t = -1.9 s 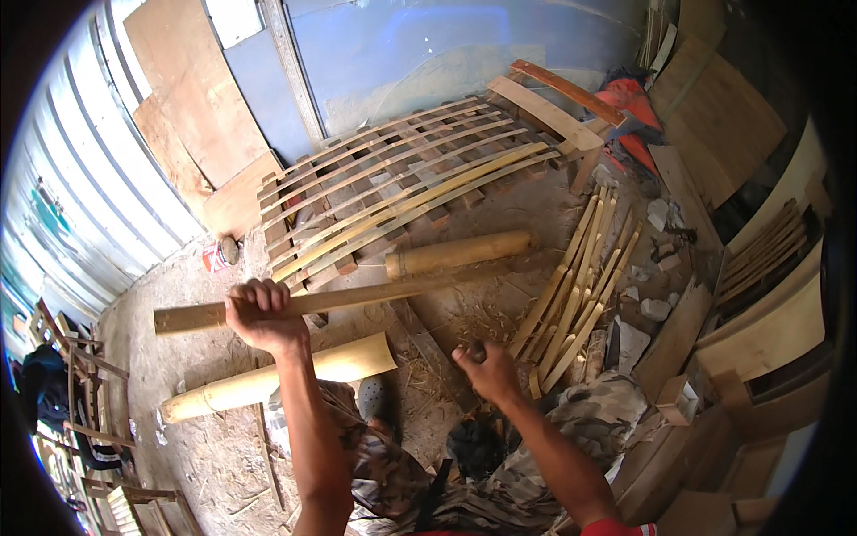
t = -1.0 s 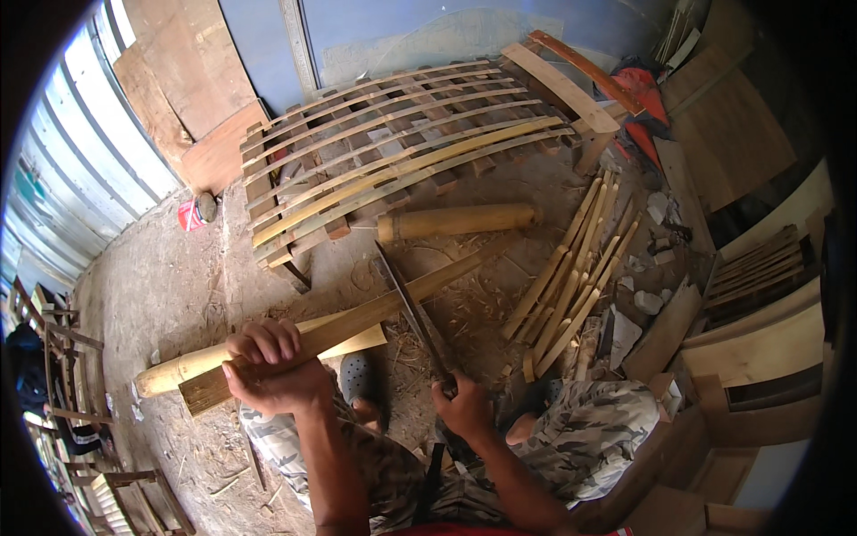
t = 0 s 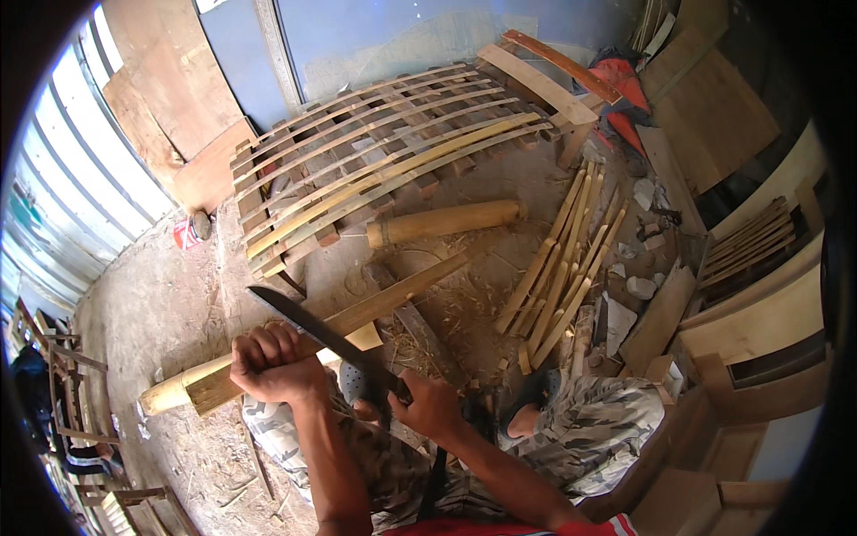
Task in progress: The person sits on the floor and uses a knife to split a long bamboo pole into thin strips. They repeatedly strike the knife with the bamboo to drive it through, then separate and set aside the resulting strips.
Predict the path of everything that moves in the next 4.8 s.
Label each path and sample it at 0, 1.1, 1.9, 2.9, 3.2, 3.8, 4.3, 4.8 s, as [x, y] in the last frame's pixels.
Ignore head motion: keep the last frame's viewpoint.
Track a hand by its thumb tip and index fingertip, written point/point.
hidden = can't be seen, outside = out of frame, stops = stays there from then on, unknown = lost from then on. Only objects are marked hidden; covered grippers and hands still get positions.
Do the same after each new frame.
long flat bamboo strip: [355, 316] [364, 313] [367, 309] [378, 316] [374, 310] [371, 314] [380, 303] [368, 306]
machete with dark blade: [335, 343] [394, 323] [456, 291] [396, 306] [417, 305] [353, 333] [443, 283] [417, 304]
left hand: [227, 350]/[257, 368] [234, 348]/[263, 368] [234, 344]/[261, 361] [252, 364]/[276, 376] [250, 360]/[273, 372] [252, 366]/[274, 377] [258, 352]/[278, 365] [255, 350]/[275, 364]
right hand: [401, 384]/[411, 376] [432, 368]/[441, 361] [469, 345]/[478, 346] [421, 368]/[432, 357] [434, 355]/[445, 350] [412, 375]/[421, 362] [452, 344]/[461, 342] [444, 348]/[455, 347]

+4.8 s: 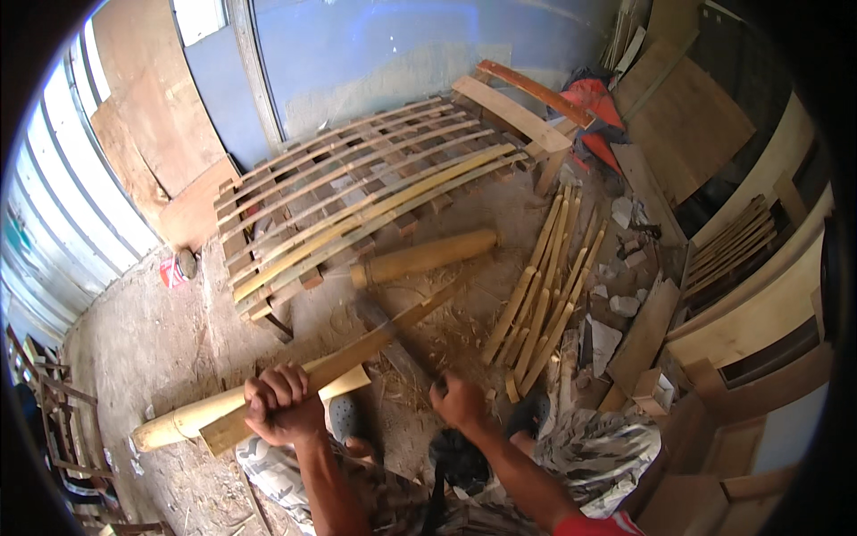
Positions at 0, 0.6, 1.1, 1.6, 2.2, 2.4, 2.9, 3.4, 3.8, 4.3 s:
machete with dark blade: [404, 343] [464, 331] [349, 357] [368, 351] [312, 372] [383, 337] [343, 369] [435, 320] [439, 316] [424, 333]
left hand: [252, 397]/[271, 409] [235, 406]/[252, 415] [246, 413]/[281, 417] [225, 420]/[261, 397] [225, 425]/[262, 401] [228, 421]/[265, 399] [225, 412]/[259, 394] [218, 417]/[251, 399] [223, 412]/[256, 396] [221, 404]/[252, 388]
right hand: [433, 385]/[444, 382] [462, 369]/[471, 371] [401, 408]/[415, 402] [413, 405]/[423, 401] [387, 420]/[400, 411] [416, 397]/[425, 389] [398, 418]/[409, 403] [448, 373]/[457, 364] [455, 366]/[463, 368] [444, 379]/[453, 372]

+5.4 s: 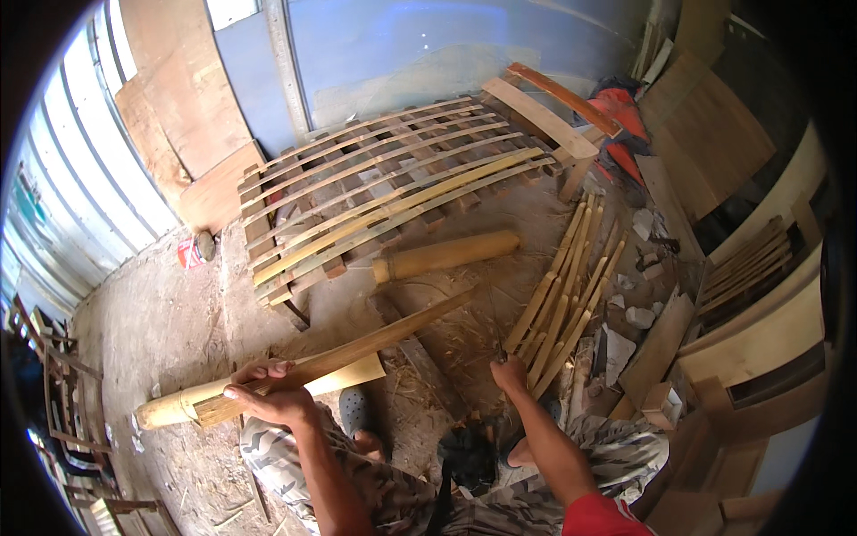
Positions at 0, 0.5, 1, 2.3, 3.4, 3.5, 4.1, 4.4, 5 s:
long flat bamboo strip: [362, 347] [352, 346] [357, 349] [381, 338] [359, 353] [362, 351] [359, 346] [354, 337] [360, 346]
machete with dark blade: [495, 324] [378, 350] [340, 372] [450, 318] [477, 328] [474, 327] [476, 339] [485, 336] [476, 342]
left hand: [221, 399]/[256, 372] [213, 406]/[251, 380] [212, 389]/[243, 393] [248, 372]/[271, 386] [207, 387]/[224, 401] [203, 385]/[220, 400] [192, 410]/[210, 361] [227, 390]/[254, 326] [320, 324]/[361, 346]
right hand: [492, 361]/[499, 370] [418, 402]/[432, 397] [394, 423]/[404, 414] [456, 373]/[465, 371] [485, 373]/[495, 378] [481, 376]/[491, 382] [466, 378]/[474, 390] [473, 370]/[483, 381] [467, 383]/[472, 395]

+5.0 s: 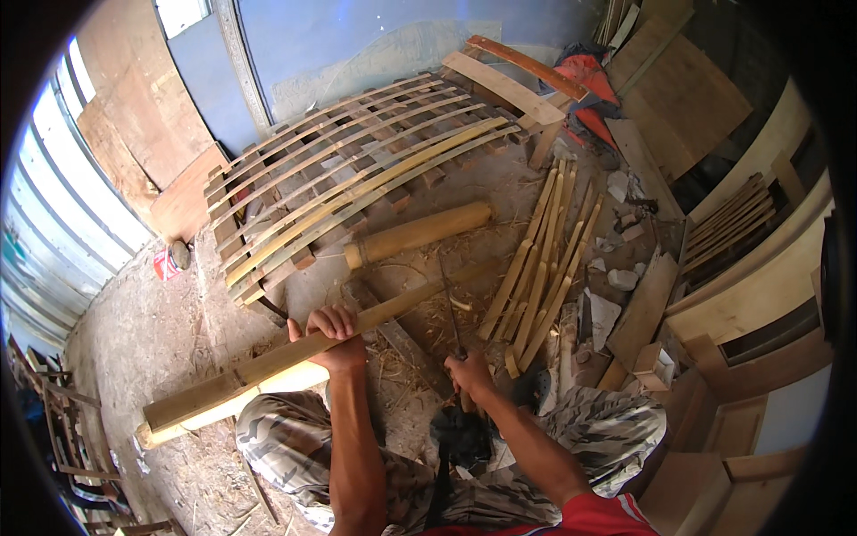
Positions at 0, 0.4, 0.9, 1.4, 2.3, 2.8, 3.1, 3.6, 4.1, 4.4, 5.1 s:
long flat bamboo strip: [328, 338] [306, 354] [309, 350] [310, 355] [291, 351] [285, 350] [326, 312] [333, 326] [344, 332] [348, 338] [354, 337]
machete with dark blade: [451, 319] [404, 336] [357, 347] [395, 340] [420, 320] [388, 313] [408, 304] [340, 341] [368, 319] [374, 321] [332, 354]
left hand: [287, 321]/[329, 338] [242, 355]/[279, 369] [236, 358]/[267, 370] [239, 362]/[269, 374] [171, 405]/[188, 363] [191, 413]/[214, 367] [231, 364]/[252, 308] [213, 398]/[267, 370] [236, 406]/[289, 391] [238, 418]/[290, 399] [232, 421]/[284, 407]
right hand: [447, 362]/[454, 374] [438, 371]/[448, 359] [404, 384]/[413, 378] [426, 372]/[431, 361] [436, 369]/[445, 371] [415, 370]/[424, 365] [429, 361]/[439, 363] [397, 390]/[408, 386] [414, 374]/[427, 368] [419, 372]/[433, 366] [410, 397]/[422, 388]

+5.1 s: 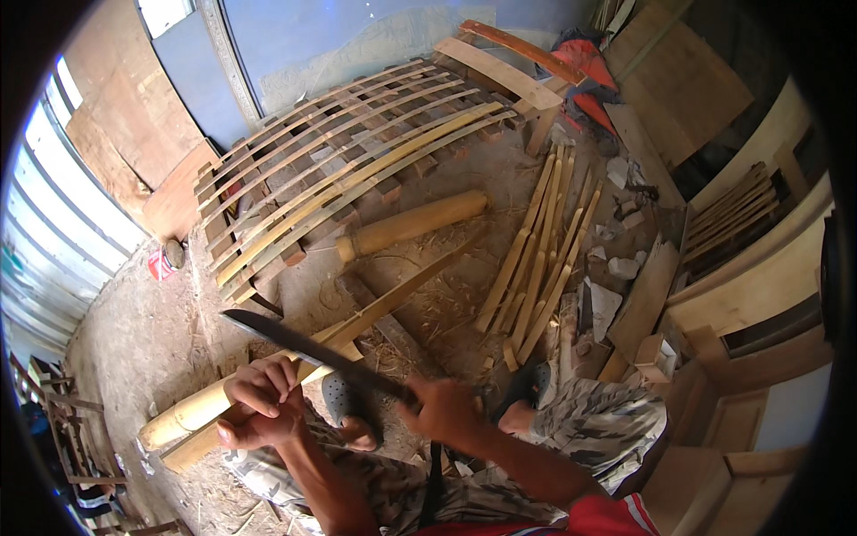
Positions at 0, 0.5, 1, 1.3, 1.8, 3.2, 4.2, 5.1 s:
machete with dark blade: [321, 354] [371, 328] [383, 328] [368, 333] [380, 337] [341, 340] [432, 311] [445, 301]
left hand: [216, 431]/[269, 414] [204, 427]/[257, 414] [206, 423]/[258, 411] [208, 411]/[254, 402] [201, 408]/[245, 402] [190, 423]/[217, 375] [186, 429]/[226, 400] [185, 434]/[222, 393]
right hand: [402, 396]/[415, 387] [420, 366]/[432, 359] [439, 356]/[451, 347] [430, 370]/[438, 356] [433, 356]/[443, 349] [399, 389]/[412, 380] [457, 351]/[466, 350] [471, 340]/[483, 331]

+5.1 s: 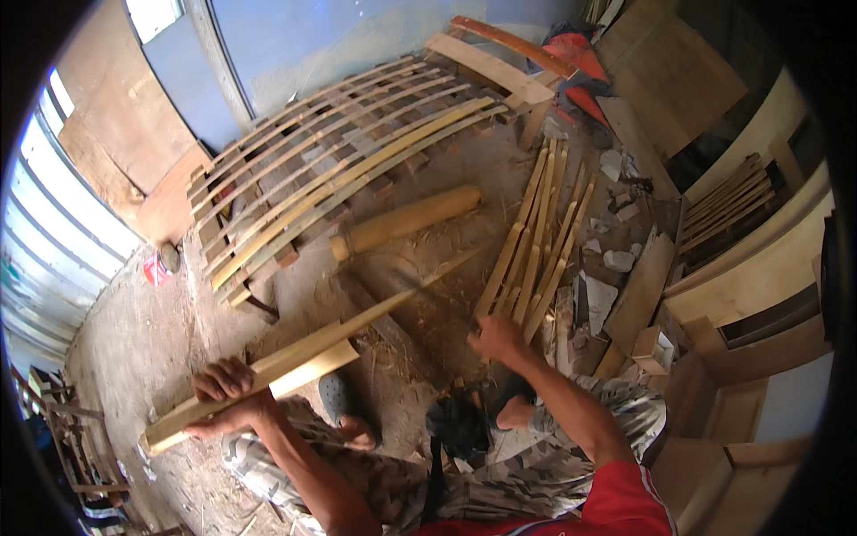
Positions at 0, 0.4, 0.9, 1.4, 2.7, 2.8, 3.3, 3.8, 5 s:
long flat bamboo strip: [332, 336] [334, 339] [332, 343] [319, 323] [409, 298] [410, 300] [427, 294] [462, 298] [459, 300]
machete with dark blade: [439, 297] [451, 276] [474, 288] [446, 299] [460, 276] [454, 278] [452, 259] [417, 374] [434, 336]
left hand: [184, 438]/[218, 396] [202, 429]/[237, 386] [192, 435]/[228, 393] [176, 396]/[209, 366] [370, 339]/[360, 293] [345, 361]/[347, 309] [395, 361]/[407, 355] [447, 391]/[450, 395] [433, 395]/[436, 393]
right hand: [467, 336]/[478, 326] [485, 319]/[497, 320] [492, 330]/[500, 329] [497, 341]/[509, 333] [425, 282]/[427, 291] [424, 282]/[429, 290] [436, 283]/[445, 291] [474, 395]/[488, 385] [480, 377]/[487, 365]

